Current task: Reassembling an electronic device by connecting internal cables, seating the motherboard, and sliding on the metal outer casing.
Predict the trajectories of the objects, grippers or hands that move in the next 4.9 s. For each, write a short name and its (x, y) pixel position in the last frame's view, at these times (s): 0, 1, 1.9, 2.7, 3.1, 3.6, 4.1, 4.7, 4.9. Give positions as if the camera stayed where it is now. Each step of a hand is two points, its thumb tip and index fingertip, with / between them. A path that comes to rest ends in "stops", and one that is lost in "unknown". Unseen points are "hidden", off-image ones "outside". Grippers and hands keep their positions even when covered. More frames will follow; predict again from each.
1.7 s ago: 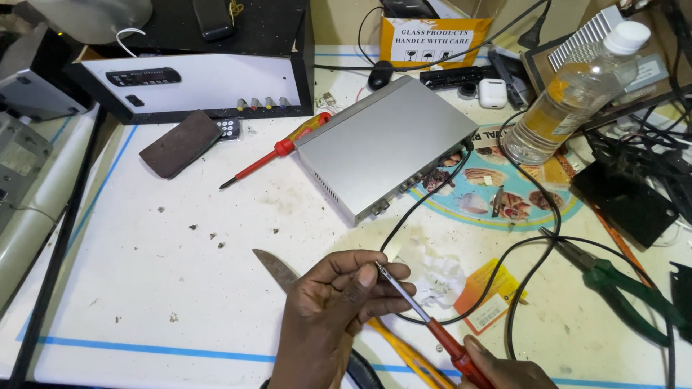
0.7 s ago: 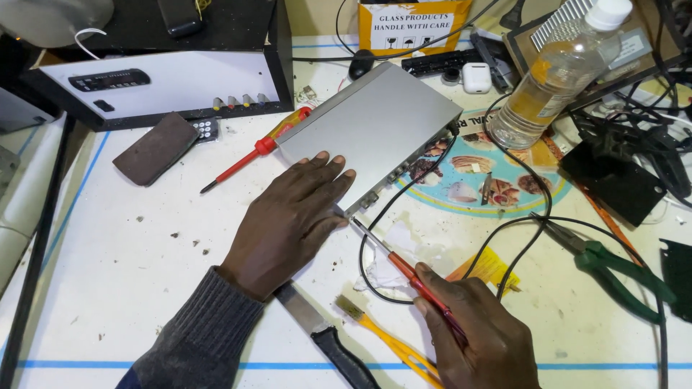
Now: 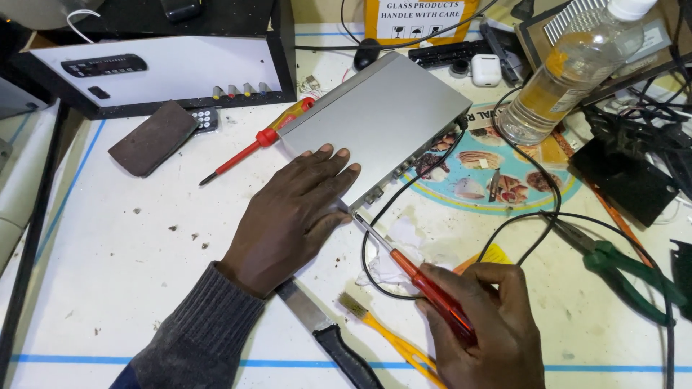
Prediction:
screwdriver with red handle and bare steel shaft: (414, 274) (413, 258) (411, 261) (413, 261) (408, 256) (401, 249) (412, 249) (383, 265) (375, 260)
left hand: (351, 216)/(359, 168) (320, 162)/(311, 124) (307, 129)/(298, 119) (295, 168)/(293, 145) (326, 211)/(300, 113) (355, 224)/(311, 109) (345, 188)/(309, 107) (309, 125)/(280, 110) (291, 111)/(274, 108)
right hand: (422, 303)/(433, 266) (431, 278)/(441, 257) (414, 273)/(440, 273) (419, 278)/(430, 253) (424, 269)/(417, 250) (423, 273)/(405, 243) (446, 274)/(420, 257) (406, 288)/(394, 264) (394, 283)/(382, 261)

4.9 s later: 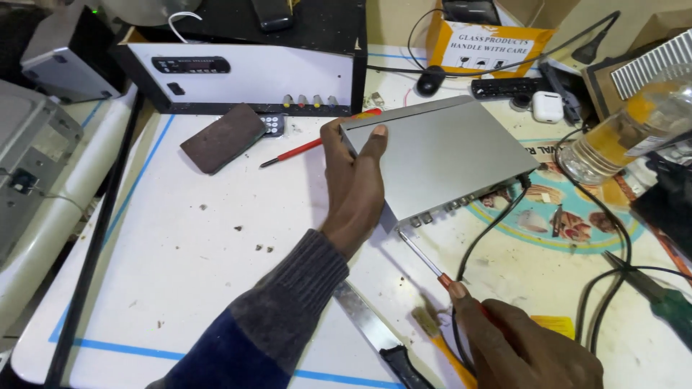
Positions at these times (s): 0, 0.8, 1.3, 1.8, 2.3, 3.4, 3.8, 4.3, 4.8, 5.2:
silver metal set-top box: (439, 160) (430, 148) (427, 147) (427, 149) (425, 146) (436, 148) (430, 146) (423, 144) stops
screwdriver with red handle and bare steel shaft: (449, 284) (460, 273) (468, 270) (469, 267) (482, 271) (469, 267) (468, 276) stops
left hand: (380, 129)/(352, 123) (375, 130)/(353, 129) (373, 130)/(351, 130) (373, 131)/(349, 130) (371, 129)/(346, 131) (383, 127)/(356, 127) (378, 129)/(352, 129) (377, 133)/(348, 136) stops
right hand: (466, 310)/(458, 286) (482, 305)/(467, 272) (506, 304)/(471, 268) (500, 305)/(473, 268) (488, 295)/(479, 261) (491, 295)/(465, 262) (479, 315)/(463, 267) (487, 303)/(463, 271) (485, 297)/(464, 269) (493, 297)/(468, 270)

